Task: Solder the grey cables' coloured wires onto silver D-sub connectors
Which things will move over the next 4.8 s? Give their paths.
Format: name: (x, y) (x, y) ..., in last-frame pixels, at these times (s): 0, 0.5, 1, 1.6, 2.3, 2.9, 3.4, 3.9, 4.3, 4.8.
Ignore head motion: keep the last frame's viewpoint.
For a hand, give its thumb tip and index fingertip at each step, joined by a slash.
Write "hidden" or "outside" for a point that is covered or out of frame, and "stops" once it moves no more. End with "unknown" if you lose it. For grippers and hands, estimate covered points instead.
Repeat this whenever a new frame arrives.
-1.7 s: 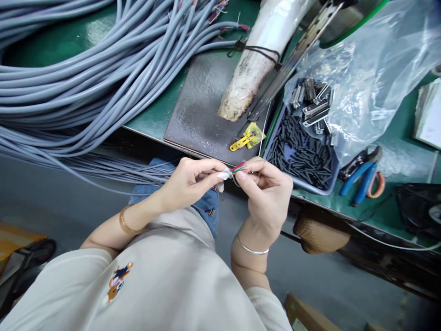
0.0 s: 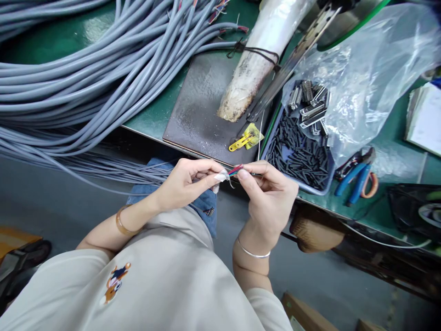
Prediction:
grey cable with coloured wires: (226, 175) (225, 173) (224, 180) (223, 184) (215, 187) (209, 177) (209, 178) stops
left hand: (229, 177)/(226, 182) (233, 175)/(223, 180) (229, 182)/(227, 187) (231, 186)/(224, 191) (228, 196)/(215, 195) (224, 180)/(219, 178) (225, 179)/(216, 181) (226, 184)/(217, 183) (223, 181)/(224, 187) (222, 183)/(218, 189)
right hand: (236, 170)/(234, 170) (237, 169)/(235, 173) (235, 173)/(233, 176) (233, 177)/(231, 179) (230, 181)/(229, 185) (228, 173)/(224, 174) (228, 173)/(225, 172) (229, 175)/(225, 178) (226, 175)/(226, 182) (224, 178)/(223, 190)

